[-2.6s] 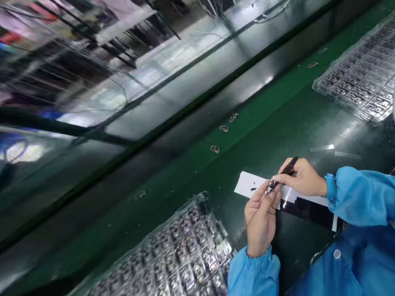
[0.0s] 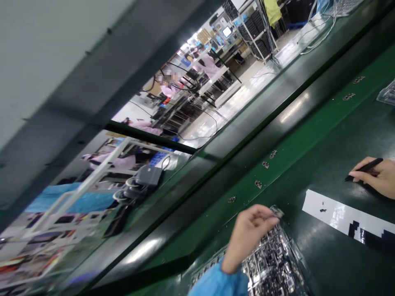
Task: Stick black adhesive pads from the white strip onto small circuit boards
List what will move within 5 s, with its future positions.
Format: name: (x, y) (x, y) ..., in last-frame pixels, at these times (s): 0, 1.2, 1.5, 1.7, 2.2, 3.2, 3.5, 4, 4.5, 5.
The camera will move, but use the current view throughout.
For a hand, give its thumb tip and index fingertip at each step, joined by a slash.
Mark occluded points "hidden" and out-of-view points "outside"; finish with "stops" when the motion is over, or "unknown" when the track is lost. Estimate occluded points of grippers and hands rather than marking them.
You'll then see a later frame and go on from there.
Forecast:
black tweezers: (365, 169) (360, 168) (358, 167) (358, 168) (357, 167) (355, 169) (354, 166) (392, 188) outside (387, 185)
small circuit board: (277, 212) (333, 247) stops
small circuit board: (266, 164) (266, 164) (259, 171) (255, 174) (265, 159) (301, 201) stops
small circuit board: (273, 155) (273, 155) (273, 155) (273, 155) (273, 155) (254, 161) (261, 160) (305, 190) outside outside
left hand: (278, 222)/(271, 220) (287, 202)/(281, 198) unknown
right hand: (352, 174)/(353, 176) (349, 172)/(352, 174) (347, 171)/(350, 175) (346, 171)/(350, 175) (347, 171)/(350, 174) (345, 172)/(348, 176) (343, 172)/(348, 174) (380, 205)/(378, 202) outside (375, 198)/(378, 188)

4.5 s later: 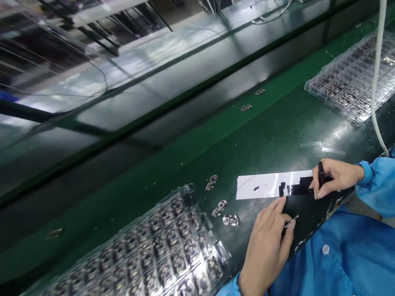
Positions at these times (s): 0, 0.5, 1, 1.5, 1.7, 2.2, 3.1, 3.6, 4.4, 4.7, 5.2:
black tweezers: (321, 175) (290, 161) (287, 164) (288, 161) (278, 162) (273, 165) (273, 163) (273, 164) (279, 155) (278, 160) (280, 154)
small circuit board: (291, 221) (289, 206) (285, 196) (281, 199) (280, 201) hidden hidden hidden (246, 179) (239, 183) (255, 173)
left hand: (290, 226)/(293, 226) (290, 210)/(290, 214) (287, 207)/(287, 215) (284, 213)/(284, 219) (284, 212)/(283, 220) (284, 210)/(284, 217) (283, 210)/(284, 219) (283, 210)/(283, 220) (263, 185)/(254, 183) (257, 186)/(251, 182) (265, 179)/(265, 177)
right hand: (318, 198)/(317, 193) (277, 171)/(285, 164) (275, 176)/(284, 170) (276, 174)/(284, 168) (269, 176)/(276, 166) (267, 180)/(271, 172) (264, 179)/(271, 172) (264, 180)/(272, 172) (267, 157)/(275, 159) (265, 163)/(272, 165) (268, 154)/(275, 157)

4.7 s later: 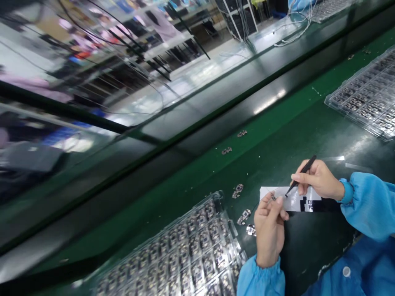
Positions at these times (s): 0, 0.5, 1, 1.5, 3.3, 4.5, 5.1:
small circuit board: (273, 197) (282, 189) (286, 190) (286, 190) (161, 197) hidden hidden
left hand: (281, 197)/(275, 193) (289, 191)/(288, 188) (292, 192)/(291, 189) (290, 190)/(292, 191) (151, 192)/(148, 195) unknown
right hand: (291, 177)/(296, 179) (293, 168)/(298, 170) (286, 175)/(293, 176) (285, 177)/(293, 177) (297, 170)/(297, 174) unknown

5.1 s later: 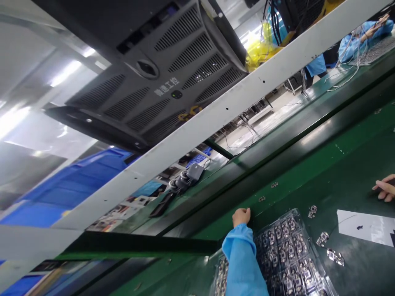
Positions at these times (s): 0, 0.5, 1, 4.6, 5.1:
black tweezers: hidden (367, 174) (338, 185) hidden outside
small circuit board: hidden (293, 216) (330, 227) (284, 188) (284, 188)
small circuit board: hidden hidden hidden (268, 270) (268, 293)
left hand: (252, 202)/(249, 201) (289, 208)/(292, 217) (332, 221)/(328, 231) (272, 273)/(264, 281) (277, 292)/outside

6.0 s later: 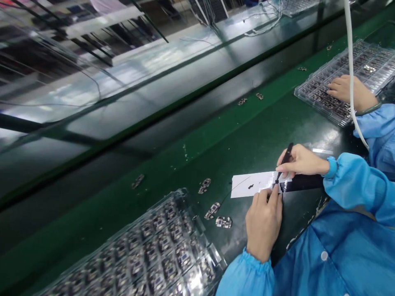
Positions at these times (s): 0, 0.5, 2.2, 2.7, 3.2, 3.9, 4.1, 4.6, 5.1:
black tweezers: (285, 162) (282, 162) hidden (284, 120) (278, 139) (274, 153) stops
right hand: (275, 174)/(279, 168) (271, 174)/(278, 168) (296, 107)/(310, 103) (272, 128)/(281, 127) (263, 145)/(272, 148) (263, 156)/(271, 158) (262, 159)/(271, 159) (262, 161)/(271, 160) (263, 165)/(270, 163)

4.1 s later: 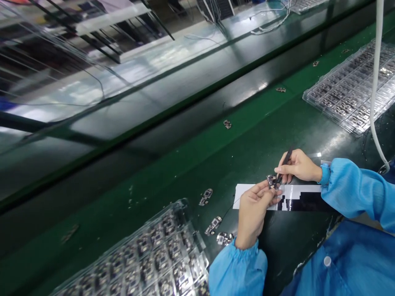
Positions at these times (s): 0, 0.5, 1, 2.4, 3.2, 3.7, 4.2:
black tweezers: (284, 166) (284, 165) (285, 165) (286, 169) (290, 161) (290, 153) (289, 155)
small circuit board: (273, 183) (274, 181) (275, 182) (272, 182) (271, 181) (187, 168) hidden
left hand: (278, 188)/(274, 181) (278, 188)/(274, 180) (279, 187)/(275, 182) (279, 188)/(276, 184) (278, 188)/(273, 183) (197, 178)/(194, 175) (168, 154)/(170, 158)
right hand: (271, 174)/(279, 172) (270, 175)/(279, 172) (272, 179)/(279, 176) (274, 183)/(277, 181) (275, 171)/(278, 169) (277, 159)/(282, 159) (276, 160)/(279, 164)

